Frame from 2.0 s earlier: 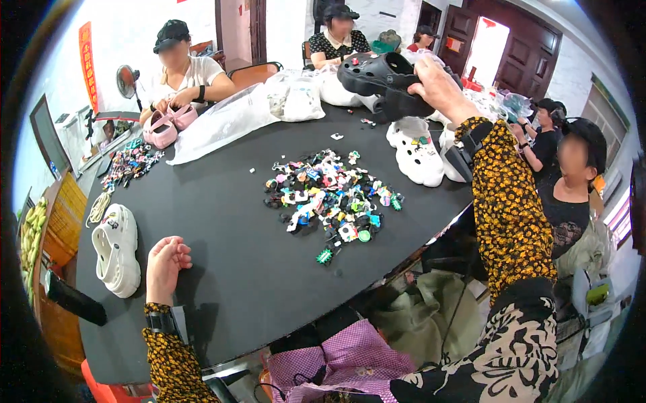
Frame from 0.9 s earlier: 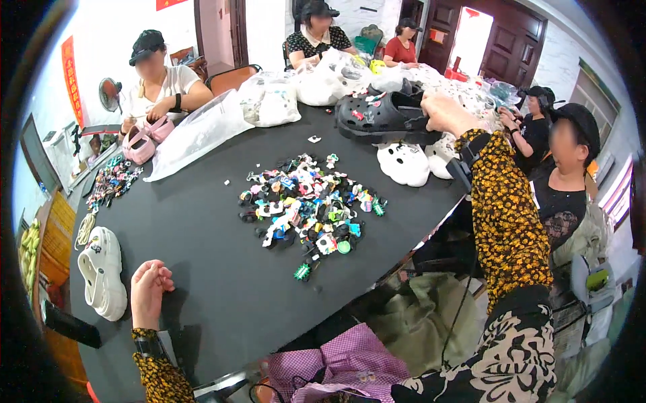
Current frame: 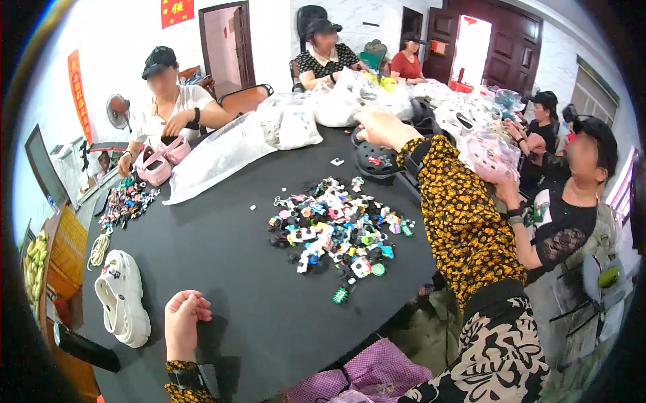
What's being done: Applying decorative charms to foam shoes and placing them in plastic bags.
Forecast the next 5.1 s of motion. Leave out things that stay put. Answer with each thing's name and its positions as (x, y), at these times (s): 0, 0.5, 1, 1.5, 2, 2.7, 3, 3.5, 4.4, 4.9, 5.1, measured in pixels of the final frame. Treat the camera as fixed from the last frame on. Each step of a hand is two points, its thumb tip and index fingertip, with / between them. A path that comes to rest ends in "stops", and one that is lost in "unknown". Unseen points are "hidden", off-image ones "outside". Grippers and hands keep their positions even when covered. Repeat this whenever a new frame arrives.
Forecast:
clear plastic slipper bag: (380, 97) (380, 97) (360, 98) (249, 168) (237, 252) (266, 283) (284, 292) (283, 305) (292, 273) (288, 272) (289, 280)
white clog with orange star charm: hidden hidden hidden (224, 161) (204, 240) (226, 281) (241, 294) stops
white clog with yellow and blue charms: hidden hidden hidden (281, 161) (256, 239) (286, 249) (295, 253) stops
left hand: (191, 294)/(199, 296) (196, 310)/(203, 307) (198, 308)/(205, 305) (169, 291)/(180, 285) (171, 286)/(161, 280) (250, 337)/(248, 339) (249, 356)/(241, 350) (263, 379)/(243, 353) (270, 392)/(267, 385) (275, 391)/(273, 393) (261, 393)/(261, 396)
right hand: (362, 141)/(359, 125) (337, 114)/(337, 101) (339, 87)/(338, 90) (272, 208)/(264, 216) (334, 272)/(326, 268) (354, 308)/(338, 302) (370, 259)/(361, 249) (354, 356)/(344, 346) (302, 393)/(295, 386) (300, 387)/(295, 380) (326, 357)/(322, 349)

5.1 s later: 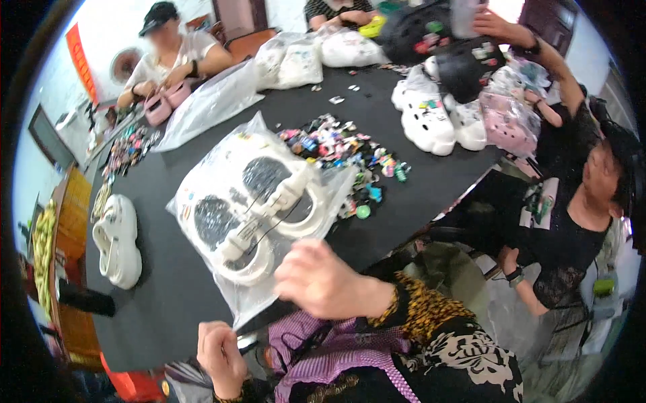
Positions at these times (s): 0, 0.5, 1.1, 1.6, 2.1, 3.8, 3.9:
clear plastic slipper bag: (257, 212) (256, 223) (255, 223) (239, 218) (252, 216) (278, 217) (275, 218)
white clog with orange star charm: (220, 222) (220, 222) (220, 222) (212, 224) (231, 224) (269, 274) (266, 274)
white clog with yellow and blue charms: (275, 181) (275, 181) (275, 181) (261, 184) (273, 172) (268, 176) (265, 176)
left hand: (229, 330)/(228, 334) (227, 334)/(225, 337) (257, 318)/(240, 304) (231, 312)/(226, 308) (300, 314)/(294, 309) (154, 165)/(167, 172) (151, 167)/(163, 174)
right hand: (294, 298)/(291, 289) (360, 204)/(360, 198) (332, 267)/(325, 259) (302, 293)/(277, 277) (289, 235)/(274, 205) (368, 235)/(352, 227) (368, 236)/(350, 227)

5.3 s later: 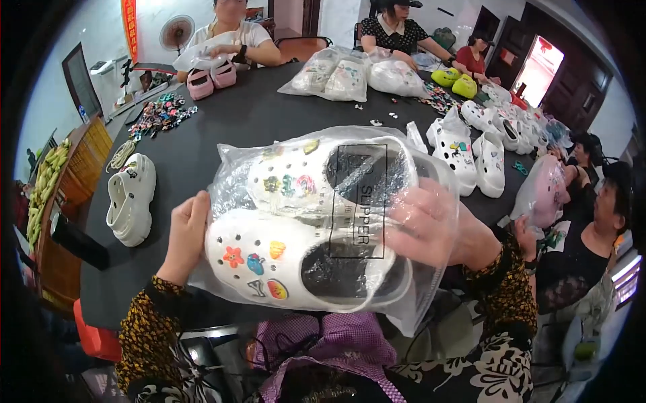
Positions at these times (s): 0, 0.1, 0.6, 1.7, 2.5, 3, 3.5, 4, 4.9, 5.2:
clear plastic slipper bag: (323, 222) (319, 227) (232, 231) (188, 190) stops
white clog with orange star charm: (298, 262) (291, 263) (359, 266) (295, 199) (294, 196) (228, 208) stops
white clog with yellow and blue charms: (331, 179) (328, 185) (379, 186) (348, 183) (351, 185) (301, 226) (292, 225) stops
left hand: (202, 194)/(211, 219) (195, 188)/(200, 212) (123, 195)/(132, 203) (149, 205)/(125, 170) (293, 234)/(284, 226) (185, 250)/(194, 223) (309, 272)/(293, 251) (322, 277)/(304, 260) (288, 259)/(280, 263) (291, 261)/(283, 263)
right hand: (404, 240)/(390, 231) (403, 249)/(390, 240) (448, 228)/(446, 219) (358, 204)/(355, 190) (379, 196)/(375, 171) (321, 303)/(304, 265) (533, 340)/(527, 353) (560, 236)/(566, 248) (371, 243)/(372, 235) (360, 246)/(355, 233)

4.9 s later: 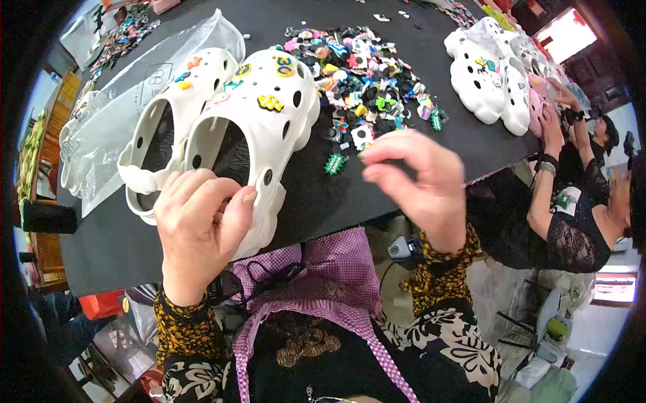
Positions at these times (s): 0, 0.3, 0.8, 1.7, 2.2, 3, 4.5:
spiky green charm: (334, 163) (334, 163) (384, 113) hidden hidden hidden hidden
teal and black charm: hidden hidden hidden (420, 119) (511, 68) (290, 92) (274, 85)
left hand: (246, 190)/(234, 197) (249, 193)/(237, 197) (258, 192)/(239, 198) (264, 198)/(245, 204) (267, 198)/(246, 206) (266, 199)/(251, 205) (274, 207)/(259, 205)
right hand: (371, 169)/(373, 158) (354, 167)/(348, 149) (390, 122)/(385, 102) (431, 121)/(403, 97) (529, 56)/(473, 36) (299, 82)/(287, 82) (293, 86)/(285, 80)

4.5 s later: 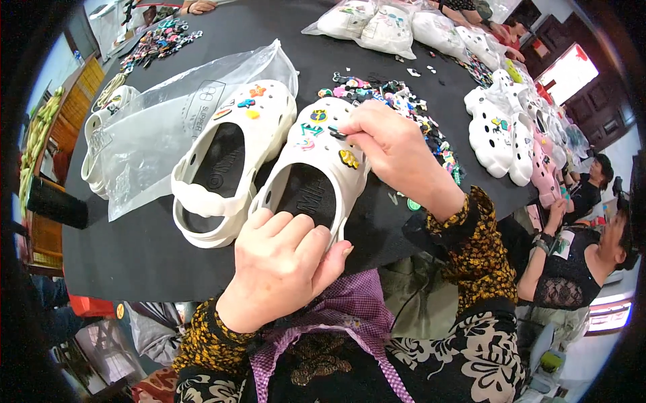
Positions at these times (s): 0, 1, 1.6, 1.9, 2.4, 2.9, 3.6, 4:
teal and black charm: (337, 134) (351, 139) (341, 143) (336, 147) (330, 149) (338, 141) (343, 138) (337, 146)
left hand: (334, 244)/(321, 241) (342, 245)/(326, 225) (344, 228)/(319, 232) (348, 235)/(325, 238) (343, 236)/(323, 239) (345, 231)/(317, 233) (346, 230)/(317, 233) (350, 231)/(321, 234)
right hand: (354, 138)/(347, 131) (366, 149)/(361, 139) (358, 156)/(348, 148) (359, 165)/(342, 154) (350, 170)/(343, 165) (354, 161)/(342, 154) (374, 158)/(359, 154) (371, 160)/(366, 167)

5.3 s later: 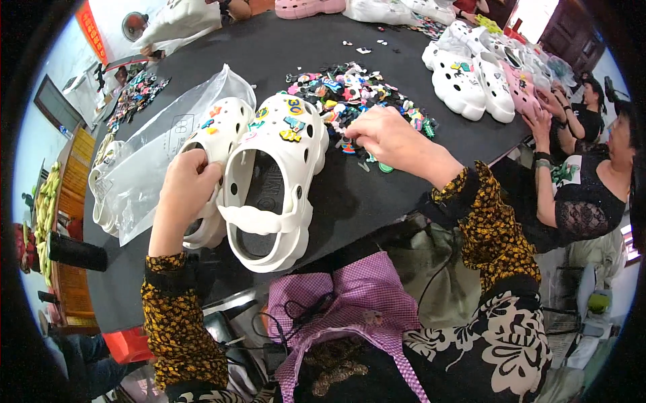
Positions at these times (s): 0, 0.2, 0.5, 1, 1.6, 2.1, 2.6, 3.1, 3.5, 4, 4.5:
white clog with orange star charm: (214, 156) (215, 157) (212, 158) (213, 160) (211, 161) (213, 161) (192, 143) (198, 148) (196, 154) (198, 152) (201, 152)
small black and white charm: hidden hidden hidden hidden hidden (363, 118) (370, 128) (259, 119) (219, 128) (218, 126) (225, 124)
left hand: (213, 167)/(202, 175) (215, 164)/(205, 174) (216, 165)/(208, 173) (226, 156)/(210, 173) (226, 157)/(210, 172) (221, 159)/(212, 172) (200, 177)/(188, 188) (226, 202)/(218, 197) (225, 211)/(222, 208) (218, 162)/(225, 186) (214, 162)/(233, 167)
right hand: (360, 141)/(351, 137) (353, 141)/(342, 135) (379, 117)/(377, 112) (355, 137)/(352, 129) (359, 139)/(357, 135) (371, 120)/(369, 110) (383, 140)/(387, 129) (281, 117)/(273, 111) (237, 123)/(230, 121) (235, 124)/(228, 122) (246, 129)/(239, 126)

